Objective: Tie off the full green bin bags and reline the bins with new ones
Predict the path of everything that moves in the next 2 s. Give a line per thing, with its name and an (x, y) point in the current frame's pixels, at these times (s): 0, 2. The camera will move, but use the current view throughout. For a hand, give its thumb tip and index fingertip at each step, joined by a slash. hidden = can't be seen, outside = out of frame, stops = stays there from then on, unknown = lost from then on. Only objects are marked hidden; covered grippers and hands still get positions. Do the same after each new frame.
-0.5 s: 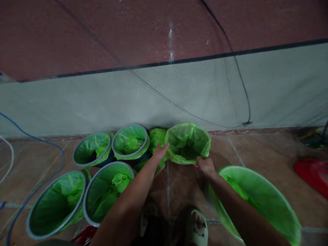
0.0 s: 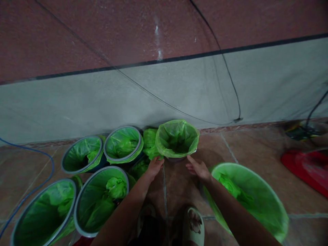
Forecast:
pale blue plastic bin: (246, 204) (180, 205)
full green drawstring bin bag: (243, 198) (178, 197)
left hand: (165, 159)/(163, 158) (148, 209)/(149, 208)
right hand: (188, 157)/(188, 162) (213, 220)/(207, 221)

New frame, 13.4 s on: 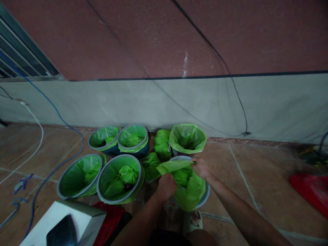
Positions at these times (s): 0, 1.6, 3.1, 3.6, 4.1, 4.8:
full green drawstring bin bag: (186, 182) (187, 183) (187, 183) (186, 184) (186, 185) (180, 192)
left hand: (172, 185)/(175, 186) (157, 171)/(158, 173) (168, 169)/(162, 163) unknown
right hand: (192, 165)/(189, 165) (217, 186)/(218, 192) (216, 165)/(214, 165) (216, 169)/(215, 168) (217, 162)/(216, 160) (179, 163)/(178, 159)

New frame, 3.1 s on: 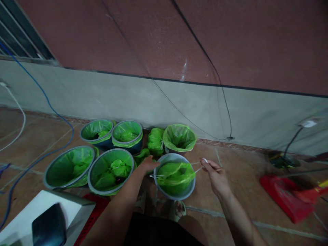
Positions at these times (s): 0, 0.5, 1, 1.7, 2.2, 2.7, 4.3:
full green drawstring bin bag: (175, 176) (175, 177) (175, 178) (169, 182) (172, 178) (174, 181) (173, 178)
right hand: (202, 161)/(200, 161) (201, 164)/(201, 163) (203, 158)/(202, 156) (170, 157)/(169, 154) (190, 143)/(188, 138) (172, 138)/(170, 136) (189, 164)/(188, 155)

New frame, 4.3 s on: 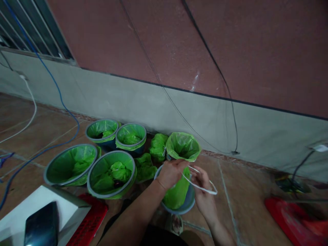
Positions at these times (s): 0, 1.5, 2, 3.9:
right hand: (194, 178)/(194, 168) (193, 168)/(190, 170) (195, 170)/(192, 173) (189, 177)/(187, 179)

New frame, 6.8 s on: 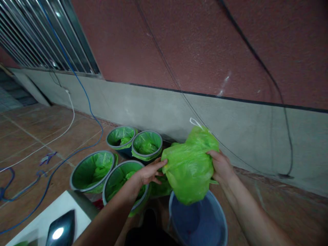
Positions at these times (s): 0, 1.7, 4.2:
full green drawstring bin bag: (190, 166) (160, 173) outside
right hand: (204, 150)/(200, 149) (161, 159)/(159, 162) unknown

